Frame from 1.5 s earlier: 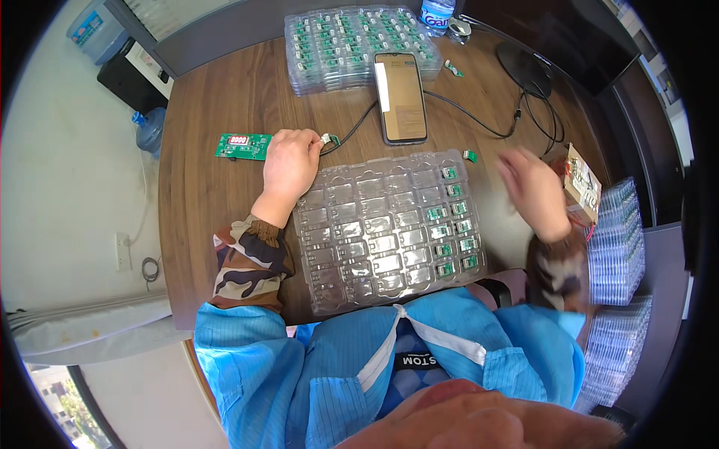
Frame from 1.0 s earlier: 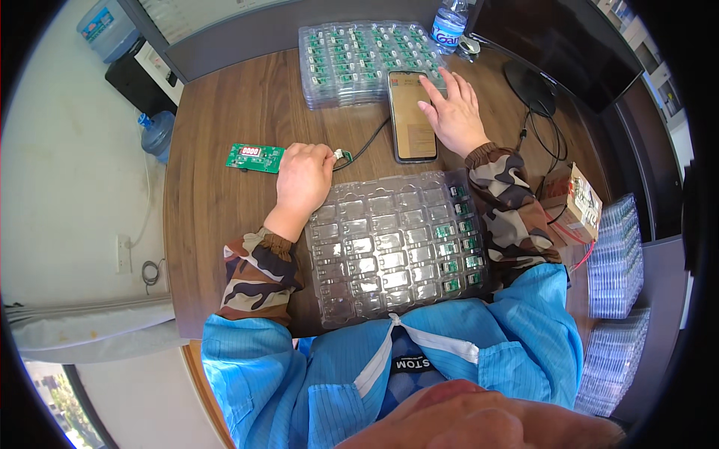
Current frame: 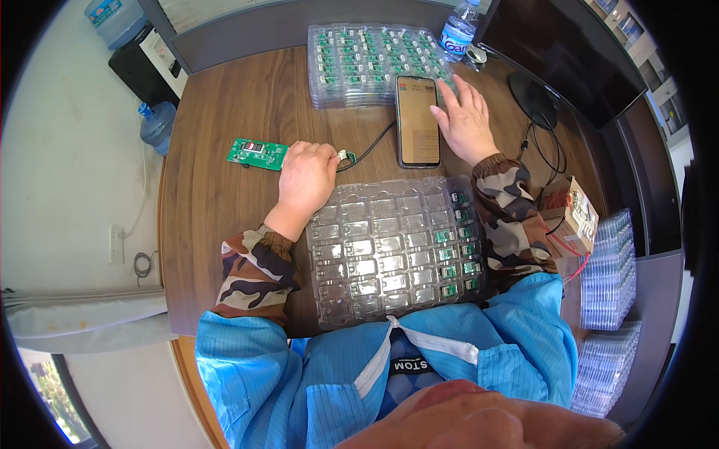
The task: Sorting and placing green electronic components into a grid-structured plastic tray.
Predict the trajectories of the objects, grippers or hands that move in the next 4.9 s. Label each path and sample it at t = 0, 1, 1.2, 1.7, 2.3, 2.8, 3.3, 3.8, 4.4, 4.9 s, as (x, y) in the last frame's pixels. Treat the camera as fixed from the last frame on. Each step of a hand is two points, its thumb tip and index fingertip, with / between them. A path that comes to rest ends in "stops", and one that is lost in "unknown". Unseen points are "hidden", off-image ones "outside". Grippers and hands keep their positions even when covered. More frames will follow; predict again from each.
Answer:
right hand: (436, 110)/(443, 83) (489, 185)/(489, 176) (489, 185)/(488, 174) (477, 189)/(478, 174) (490, 196)/(493, 189) (605, 275)/(610, 267) (627, 277)/(630, 276) (625, 276)/(628, 271) (618, 252)/(628, 244) (489, 194)/(488, 186)

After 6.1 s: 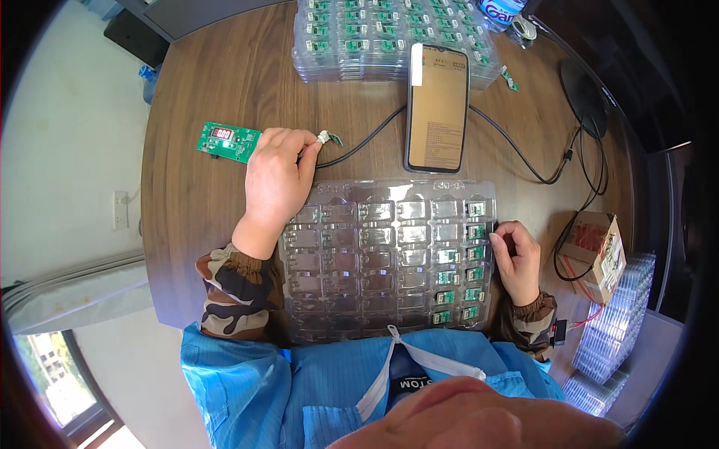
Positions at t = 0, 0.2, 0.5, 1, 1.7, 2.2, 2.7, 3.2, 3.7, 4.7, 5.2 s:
left hand: (314, 144)/(310, 143) (314, 143)/(310, 143) (315, 144)/(311, 143) (315, 143)/(311, 142) (318, 132)/(313, 132) stops
right hand: (493, 235)/(500, 236) (493, 236)/(500, 237) (493, 236)/(499, 235) (493, 236)/(500, 236) (513, 240)/(519, 236) (558, 317)/(574, 298) (561, 315)/(568, 301) stops

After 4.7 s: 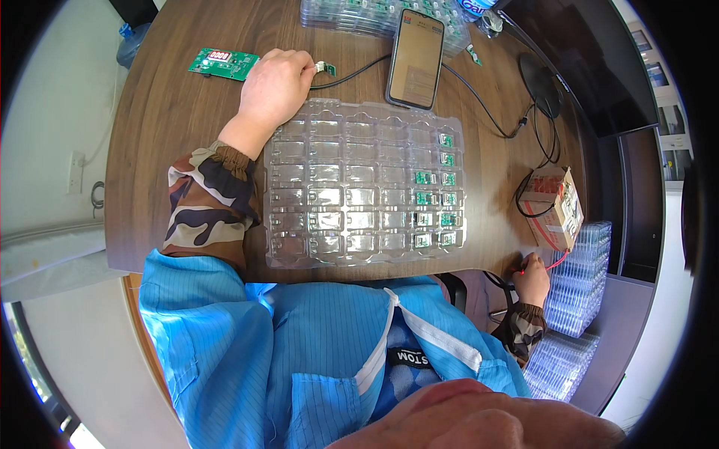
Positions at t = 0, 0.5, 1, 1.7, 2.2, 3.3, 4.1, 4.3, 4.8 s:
right hand: (522, 274)/(526, 263) (521, 273)/(526, 264) (523, 279)/(526, 270) (532, 256)/(546, 241) (474, 100)/(478, 77) (437, 64)/(441, 32) (468, 68)/(473, 50) (517, 83)/(512, 70) (580, 305)/(637, 313)

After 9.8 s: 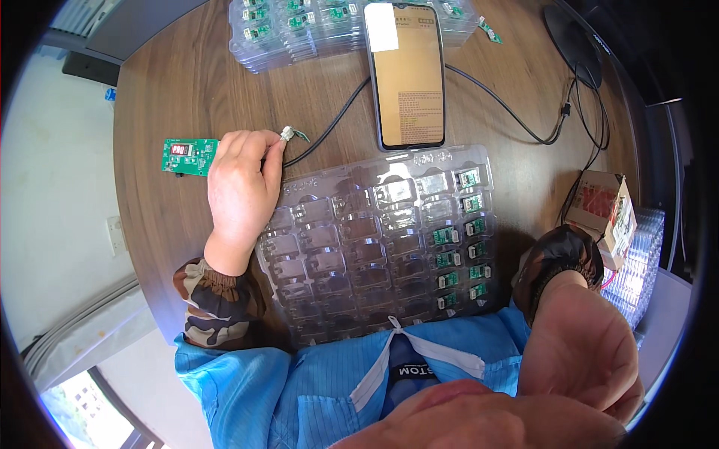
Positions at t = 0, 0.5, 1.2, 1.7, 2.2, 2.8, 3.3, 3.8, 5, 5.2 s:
right hand: outside outside (531, 448)/outside (532, 441)/(567, 446) (532, 421)/(559, 428) (590, 292)/(594, 290) (571, 276)/(585, 257) (570, 278)/(575, 266) (572, 286)/(576, 275) (571, 286)/(574, 275)

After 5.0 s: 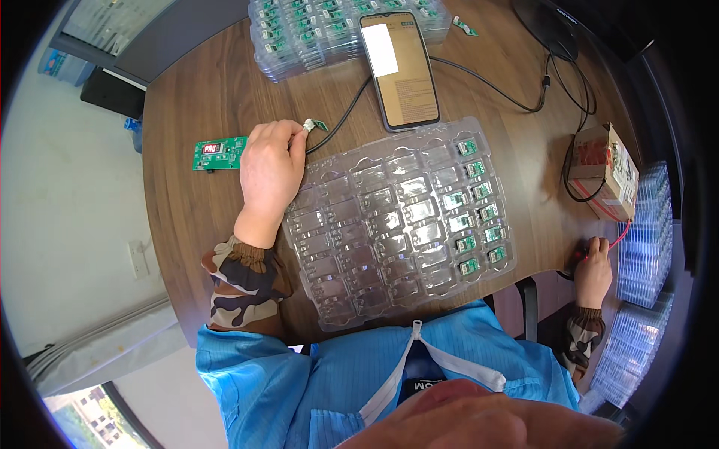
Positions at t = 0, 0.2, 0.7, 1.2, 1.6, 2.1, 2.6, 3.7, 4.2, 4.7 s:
right hand: (592, 256)/(593, 244) (591, 257)/(592, 245) (592, 248)/(595, 235) (588, 251)/(591, 239) (593, 247)/(593, 236) (592, 248)/(593, 235) (590, 251)/(591, 241) (539, 155)/(537, 131) (418, 58)/(416, 25) (458, 72)/(460, 29)

